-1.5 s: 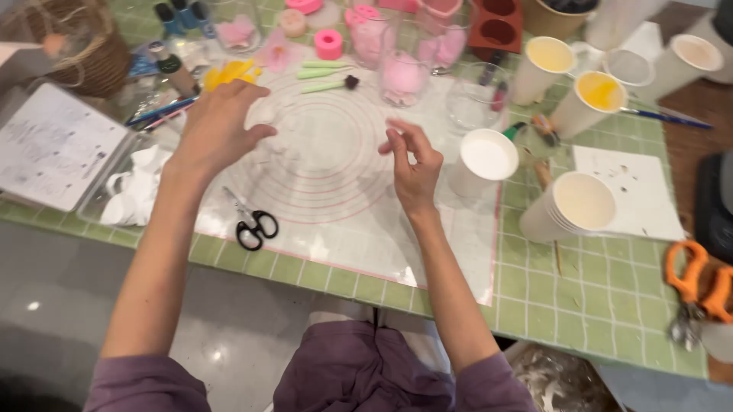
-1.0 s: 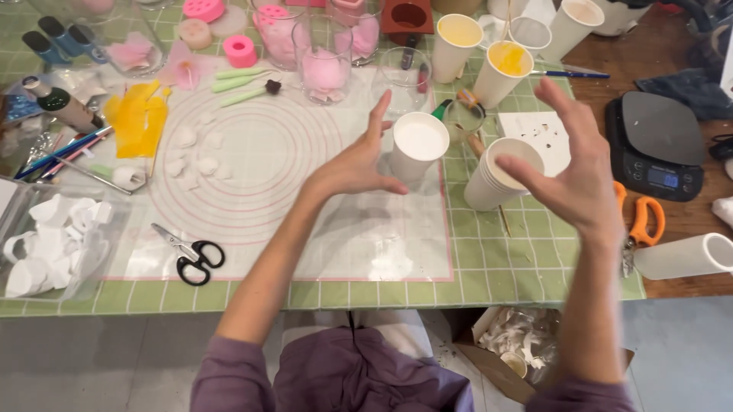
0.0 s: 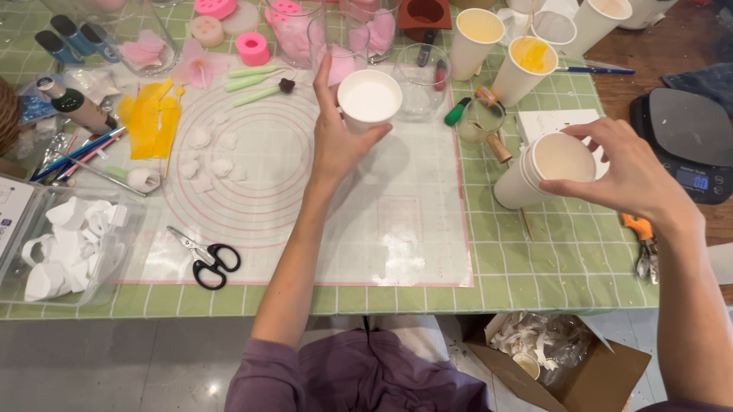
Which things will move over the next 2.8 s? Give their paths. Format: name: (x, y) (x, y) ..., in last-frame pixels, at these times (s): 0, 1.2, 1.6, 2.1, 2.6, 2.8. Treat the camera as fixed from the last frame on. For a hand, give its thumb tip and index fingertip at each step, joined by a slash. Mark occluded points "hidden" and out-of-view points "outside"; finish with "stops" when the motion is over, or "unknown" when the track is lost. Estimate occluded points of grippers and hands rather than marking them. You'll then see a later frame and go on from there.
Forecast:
paper cup with white contents: (369, 105) (364, 126) stops
white tissue paper roll: (719, 261) (721, 262) (707, 246) (456, 192) (564, 172) (689, 191)
piece of white tissue: hidden hidden hidden (402, 225) (440, 199) (589, 202)
left hand: (391, 129)/(327, 55) (419, 107)/(385, 59) (519, 216)/(536, 169) (405, 203)/(409, 192) (441, 176)/(436, 162) (591, 226)/(588, 180)
right hand: (545, 191)/(568, 136) outside outside/(732, 228) (465, 176)/(445, 156) (579, 162)/(576, 136) (709, 187)/(712, 175)

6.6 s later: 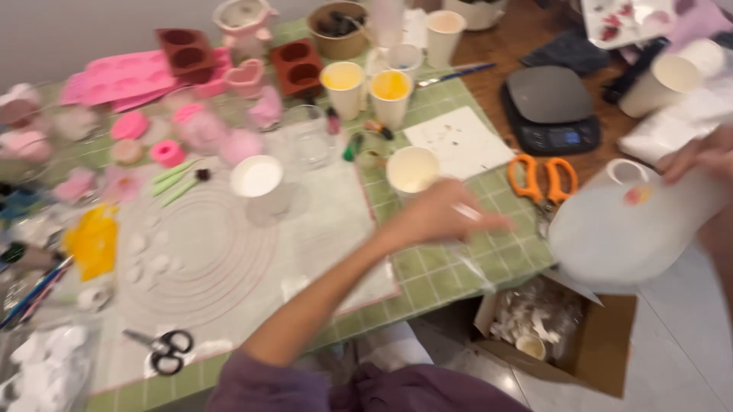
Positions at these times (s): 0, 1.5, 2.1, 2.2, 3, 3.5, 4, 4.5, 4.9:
piece of white tissue: (466, 217) hidden hidden hidden hidden (547, 336) (532, 305) (437, 257) (341, 216)
translucent white spray bottle: (630, 223) (573, 325) outside outside outside outside (721, 189) stops
clear empty glass: (307, 135) (388, 137) (569, 327) (584, 338) (622, 337) (630, 289) (605, 251) (496, 223) (365, 220)
left hand: (500, 224)/(473, 226) (430, 164)/(352, 119) (538, 350)/(569, 288) (553, 361)/(582, 297) (592, 368)/(613, 291) (609, 335)/(609, 233) (592, 305)/(585, 200) (458, 236)/(448, 190) (327, 232)/(326, 213)
right hand: (678, 179)/(697, 176) (552, 307)/(542, 276) (608, 406)/(611, 394) outside/(623, 403) outside/(693, 399) outside outside (537, 205)/(470, 200) (384, 186)/(335, 212)

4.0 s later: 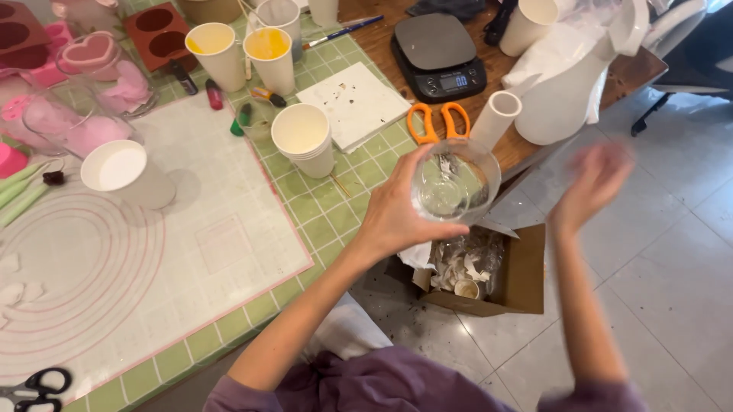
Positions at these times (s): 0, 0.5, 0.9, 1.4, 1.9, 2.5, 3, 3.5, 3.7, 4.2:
piece of white tissue: (417, 253) (324, 240) (199, 232) (207, 245) (201, 257) (250, 231) (309, 257) (309, 256) (301, 243) (255, 217)
clear empty glass: (454, 182) (371, 189) (243, 228) (191, 250) (190, 250) (253, 255) (291, 242) (291, 240) (278, 228) (274, 224)
left hand: (462, 233)/(430, 143) (336, 212)/(313, 171) (190, 254)/(179, 235) (198, 289)/(221, 270) (200, 273)/(206, 228) (231, 261)/(248, 223) (317, 288)/(325, 258) (307, 287)/(313, 234) (307, 275)/(311, 242) (251, 229)/(262, 208)
right hand: (577, 149)/(603, 135) (402, 161)/(345, 175) (252, 187)/(212, 231) (192, 207)/(182, 234) (201, 207)/(187, 231) (268, 222)/(254, 212) (309, 203)/(285, 202) (309, 213)/(289, 193) (297, 200)/(276, 184) (291, 209)/(275, 180)

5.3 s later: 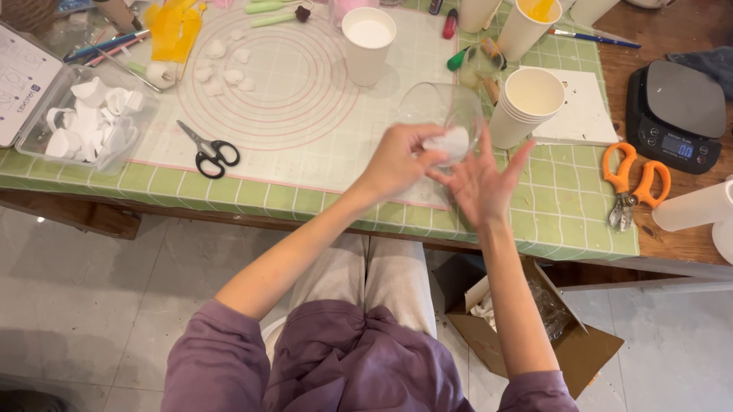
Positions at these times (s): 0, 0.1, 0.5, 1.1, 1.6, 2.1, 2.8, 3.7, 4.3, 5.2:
piece of white tissue: (450, 143) (458, 167) (450, 168) (472, 181) (437, 191) hidden hidden (458, 183) (451, 176) (438, 165)
clear empty glass: (441, 121) (449, 142) (438, 155) (465, 153) (466, 169) (458, 176) (459, 165) (447, 165) (442, 165) (453, 155)
left hand: (443, 161)/(455, 139) (443, 182)/(460, 163) (440, 177)/(459, 155) (469, 200)/(483, 178) (420, 198)/(434, 204) (437, 173)/(431, 163) (451, 169)/(451, 162) (443, 176)/(457, 170) (444, 189)/(447, 177) (423, 163)/(432, 157)
right hand: (527, 153)/(474, 116) (522, 133)/(451, 121) (471, 145)/(453, 123) (508, 139)/(463, 127) (492, 137)/(435, 148) (481, 138)/(428, 150) (487, 133)/(433, 139) (480, 135)/(428, 145) (477, 135)/(434, 142) (491, 133)/(442, 129)

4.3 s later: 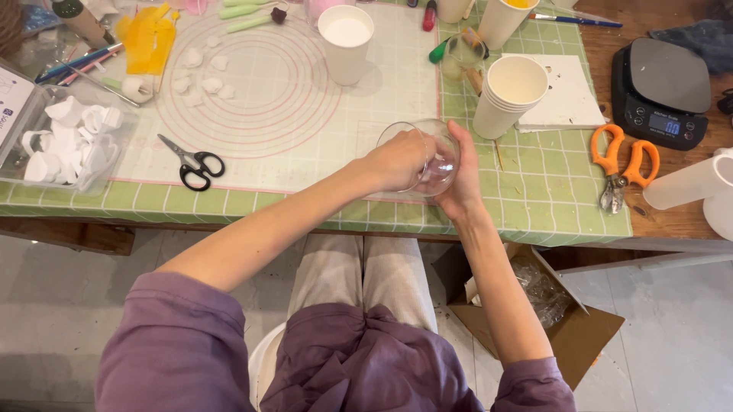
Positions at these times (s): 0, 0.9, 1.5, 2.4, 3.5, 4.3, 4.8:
white tissue paper roll: (691, 183) (691, 183) (691, 183) (691, 183) (684, 213) (630, 216) (669, 213)
piece of white tissue: (435, 167) (419, 156) (399, 134) (562, 280) hidden hidden hidden
clear empty glass: (419, 158) (426, 147) (385, 126) (393, 142) stops
long strip of white tissue: hidden hidden hidden hidden hidden (622, 275) (567, 221)
left hand: (429, 180)/(431, 168) (404, 156)/(413, 149) (384, 126)/(389, 122) (560, 269)/(571, 269) (615, 276)/(614, 206) (570, 257)/(586, 246) (576, 245)/(601, 162)
right hand: (457, 124)/(415, 134) (470, 121)/(422, 120) (426, 111)/(398, 119) (668, 243)/(667, 233) (698, 230)/(705, 209) (629, 221)/(617, 204) (689, 213)/(669, 191)

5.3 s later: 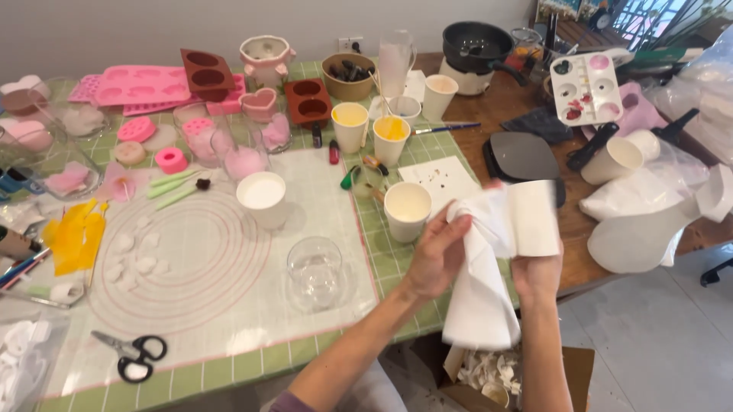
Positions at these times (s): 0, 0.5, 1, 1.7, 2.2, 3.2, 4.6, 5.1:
white tissue paper roll: (534, 219) (580, 226) (571, 221) (575, 243) (575, 243) (575, 243) (575, 243) hidden
long strip of white tissue: (479, 275) (403, 294) (397, 238) (386, 151) (378, 132) (377, 133) (342, 135) (315, 380)
black saucepan: (476, 46) (476, 46) (476, 46) (476, 46) (476, 46) (476, 46) (508, 53) (484, 175)
left hand: (467, 216)/(482, 197) (393, 210)/(397, 189) (405, 152)/(403, 129) (403, 105)/(406, 88) (396, 103)/(399, 93) (392, 106)/(398, 94) (349, 113)/(356, 70) (298, 334)/(314, 311)
right hand: (549, 219)/(538, 204) (593, 213)/(587, 210) (595, 187)/(605, 186) (487, 89)/(490, 89) (475, 94)/(476, 100) (476, 107)/(479, 100) (549, 106)/(542, 117) (545, 225)/(535, 238)

